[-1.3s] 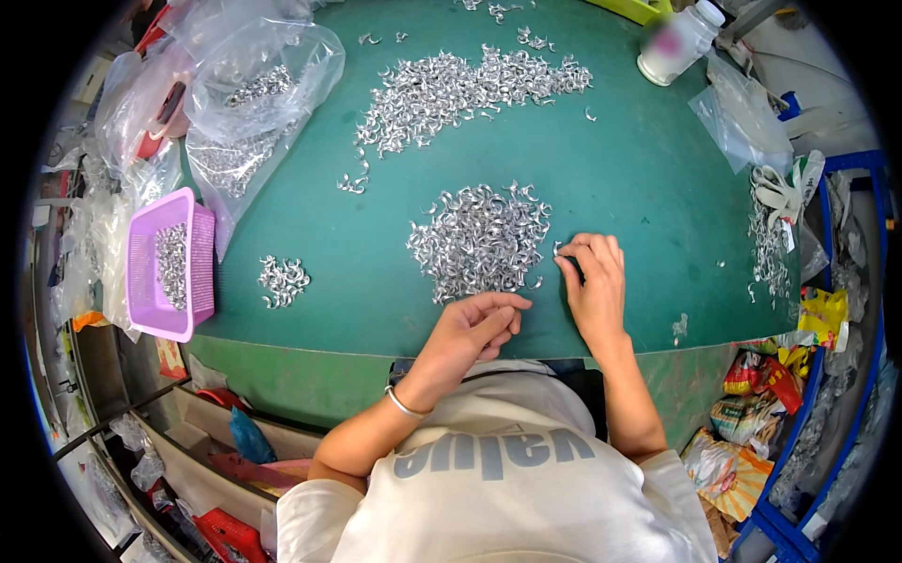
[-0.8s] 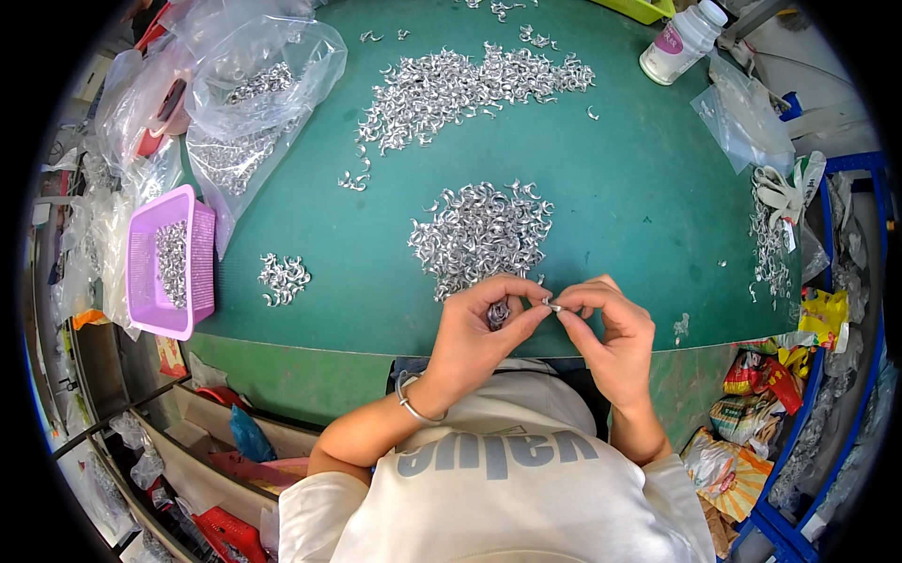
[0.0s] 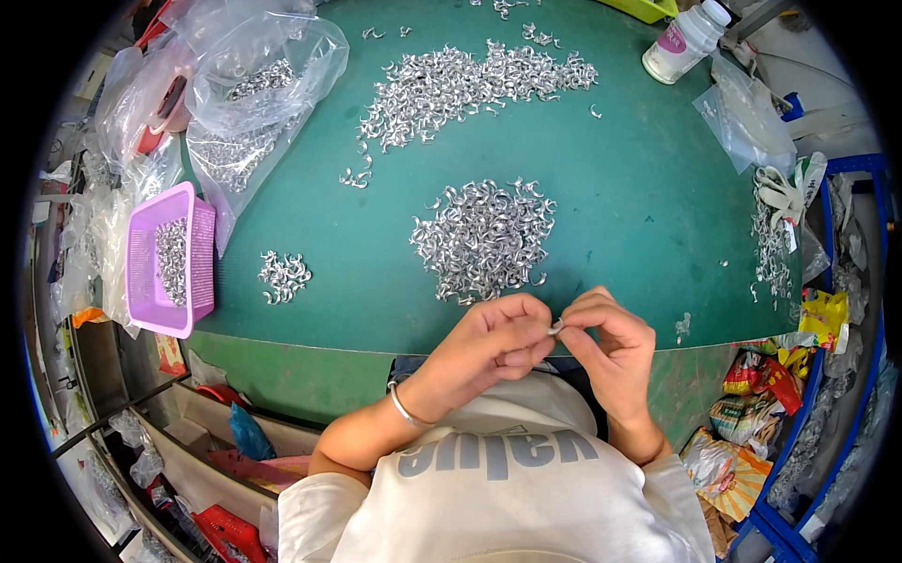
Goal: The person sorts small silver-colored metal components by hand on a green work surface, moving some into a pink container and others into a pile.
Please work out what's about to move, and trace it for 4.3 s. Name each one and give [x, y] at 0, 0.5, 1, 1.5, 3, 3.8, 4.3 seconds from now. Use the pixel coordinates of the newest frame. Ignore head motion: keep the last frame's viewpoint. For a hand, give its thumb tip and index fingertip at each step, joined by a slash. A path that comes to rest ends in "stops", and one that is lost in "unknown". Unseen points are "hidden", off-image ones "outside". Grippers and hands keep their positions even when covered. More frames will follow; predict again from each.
small curved silver metal piece: [541, 279] [543, 281] [553, 319] [554, 336] hidden hidden hidden
small curved silver metal piece: hidden hidden hidden hidden [539, 260] [555, 262] [557, 265]
left hand: [535, 321]/[540, 331] [477, 325]/[486, 328] [540, 330]/[541, 313] [534, 335]/[544, 336] [517, 326]/[535, 326] [508, 322]/[524, 324] [503, 320]/[518, 321]
right hand: [558, 330]/[563, 321] [546, 293]/[547, 278] [549, 322]/[553, 308] [552, 344]/[558, 319] [542, 270]/[548, 254] [560, 269]/[562, 256] [553, 277]/[557, 256]

